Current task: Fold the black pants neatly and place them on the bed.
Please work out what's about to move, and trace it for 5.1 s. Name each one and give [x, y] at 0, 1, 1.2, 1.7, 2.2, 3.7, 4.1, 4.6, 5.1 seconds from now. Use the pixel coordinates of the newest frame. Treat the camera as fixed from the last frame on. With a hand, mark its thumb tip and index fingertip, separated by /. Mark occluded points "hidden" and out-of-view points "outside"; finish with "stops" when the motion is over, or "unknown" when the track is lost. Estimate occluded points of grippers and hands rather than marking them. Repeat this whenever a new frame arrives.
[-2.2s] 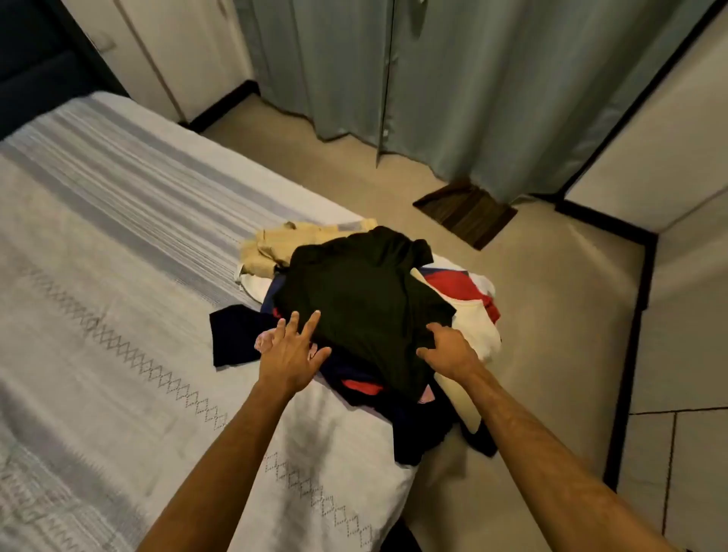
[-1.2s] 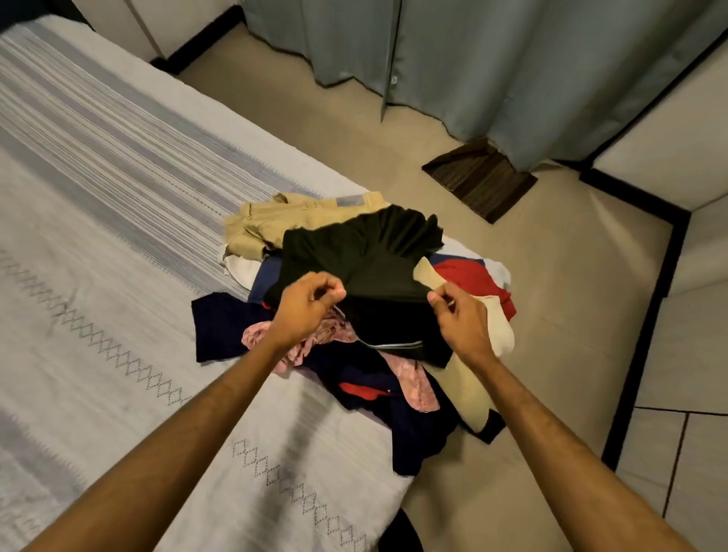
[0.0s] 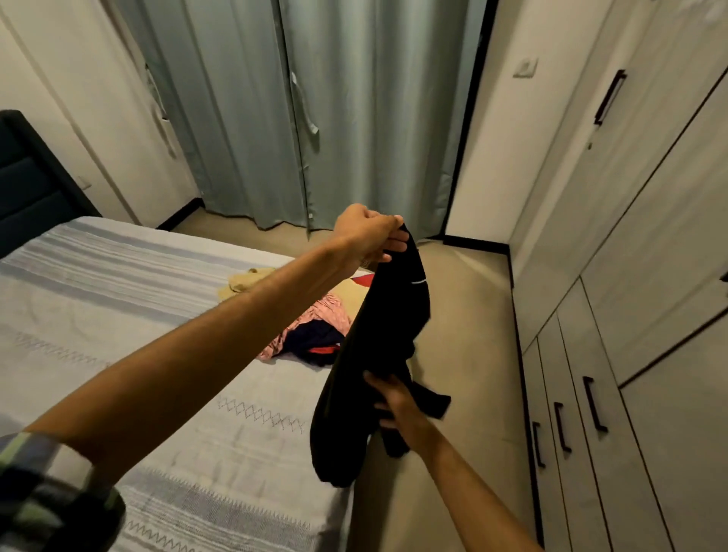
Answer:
black pants: [373, 353] [582, 367] [558, 369] [512, 436] [539, 448] [507, 377] [506, 401] [519, 368] [537, 421]
left hand: [399, 217]/[403, 231] [532, 273]/[544, 238] [568, 281]/[564, 271] [467, 456]/[474, 444] [489, 455]/[499, 458] [442, 380]/[452, 379] [433, 379]/[435, 371] [447, 386]/[470, 378] [444, 472]/[458, 458]
right hand: [364, 379]/[369, 365] [541, 258]/[540, 258] [555, 273]/[566, 266] [593, 465]/[580, 452] [583, 408]/[605, 412] [583, 383]/[567, 376] [568, 365]/[565, 368] [590, 358]/[590, 358] [590, 392]/[582, 396]

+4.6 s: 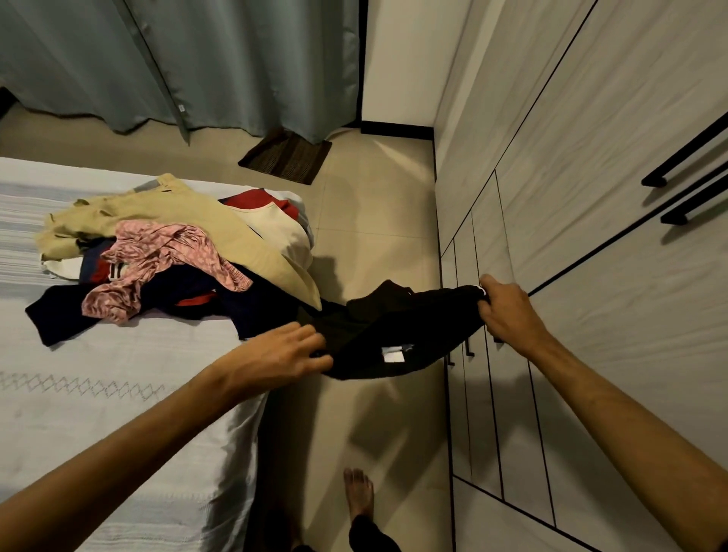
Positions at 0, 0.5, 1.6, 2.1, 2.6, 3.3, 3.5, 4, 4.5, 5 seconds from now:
black pants: [392, 330] [412, 392] [419, 356] [407, 407] [410, 366] [416, 365] [379, 372] [353, 345] [362, 406] [360, 392]
left hand: [303, 366]/[327, 357] [310, 457]/[324, 441] [348, 454]/[370, 455] [353, 419]/[351, 411] [309, 471]/[341, 443] [376, 420]/[397, 396] [344, 350]/[353, 335] [350, 335]/[355, 323] [364, 396]/[371, 385] [314, 405]/[316, 384]
right hand: [483, 296]/[483, 296] [477, 342]/[469, 345] [485, 306]/[475, 298] [503, 320]/[483, 316] [496, 344]/[487, 333] [410, 315]/[404, 298] [388, 328]/[372, 318] [383, 337]/[388, 320] [384, 359]/[375, 368] [381, 347]/[391, 351]

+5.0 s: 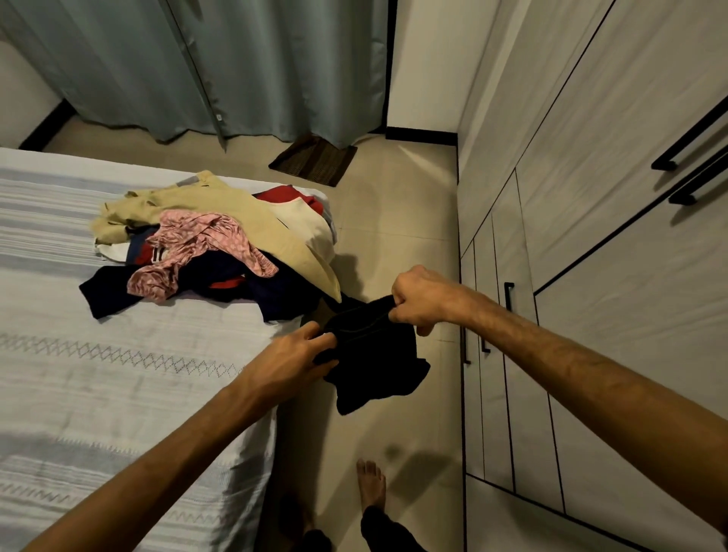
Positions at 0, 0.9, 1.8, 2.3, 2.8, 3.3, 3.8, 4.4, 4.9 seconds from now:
black pants: [375, 355] [216, 364] [47, 363] [173, 413] [162, 417] [152, 395] [133, 395] [134, 394] [146, 402]
left hand: [333, 363]/[335, 346] [118, 314]/[98, 307] [81, 437]/[85, 416] [225, 486]/[221, 485] [105, 452]/[104, 458] [76, 400]/[73, 407] [80, 399]/[73, 405] [55, 420]/[60, 419] [71, 420]/[84, 422]
right hand: [396, 312]/[405, 317] [196, 252]/[208, 248] [149, 364]/[126, 355] [285, 435]/[269, 429] [173, 382]/[175, 379] [111, 350]/[117, 336] [117, 359]/[111, 353] [104, 350]/[107, 349] [128, 342]/[133, 331]

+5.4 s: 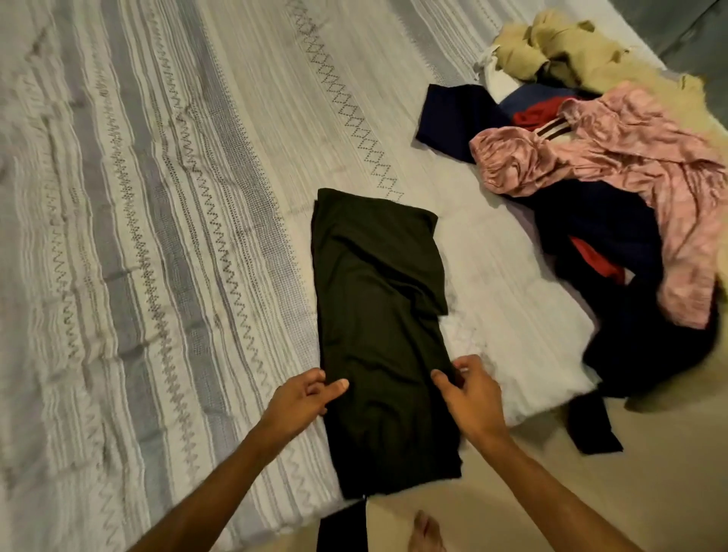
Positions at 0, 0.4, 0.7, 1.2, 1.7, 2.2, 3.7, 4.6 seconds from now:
black pants: [384, 339] [385, 354] [388, 375] [386, 369] [392, 355] [392, 367] [339, 336] [339, 328]
left hand: [347, 381]/[331, 397] [358, 457]/[340, 460] [335, 495]/[318, 496] [341, 411]/[321, 408] [328, 407]/[319, 412] [337, 383]/[341, 382] [271, 269]/[273, 275] [300, 296]/[291, 291]
right hand: [434, 370]/[452, 367] [430, 462]/[434, 454] [425, 508]/[436, 498] [456, 331]/[462, 334] [485, 332]/[482, 338] [453, 390]/[456, 388] [388, 248]/[390, 254] [386, 325]/[398, 329]

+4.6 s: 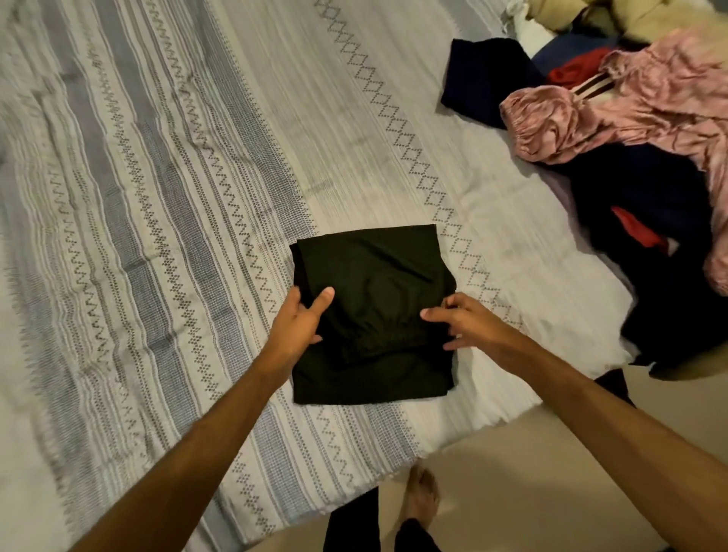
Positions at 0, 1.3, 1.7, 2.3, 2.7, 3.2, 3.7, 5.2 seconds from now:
black pants: [373, 316] [373, 334] [375, 336] [372, 358] [381, 369] [372, 294] [370, 290] [137, 147]
left hand: [334, 286]/[321, 279] [332, 346]/[313, 334] [354, 350]/[338, 331] [346, 405]/[335, 364] [337, 419]/[331, 375] [333, 303]/[330, 285] [332, 295]/[318, 269] [112, 159]/[115, 169]
right hand: [423, 312]/[434, 315] [423, 336]/[435, 328] [411, 330]/[442, 324] [393, 397]/[401, 368] [428, 393]/[422, 357] [409, 286]/[407, 275] [412, 291]/[417, 276] [94, 70]/[129, 68]

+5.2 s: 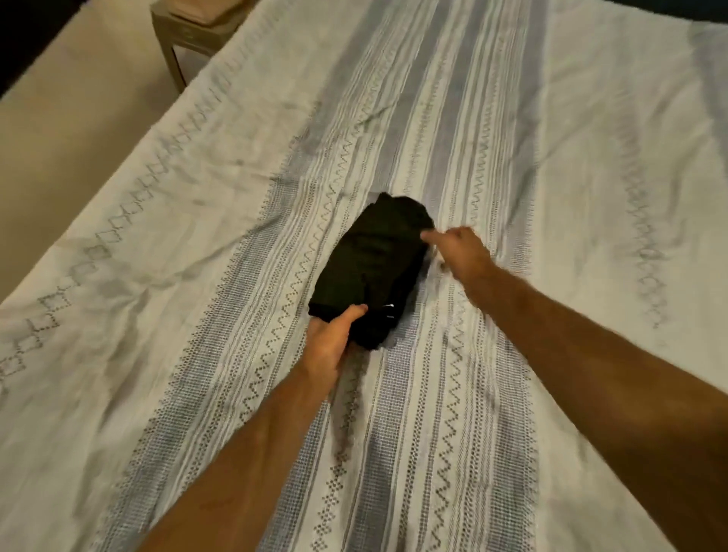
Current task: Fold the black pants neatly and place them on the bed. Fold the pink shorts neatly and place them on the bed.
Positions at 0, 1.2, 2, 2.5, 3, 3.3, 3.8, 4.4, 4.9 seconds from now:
left hand: [370, 307]/[355, 300] outside outside unknown
right hand: [421, 230]/[440, 233] outside outside unknown

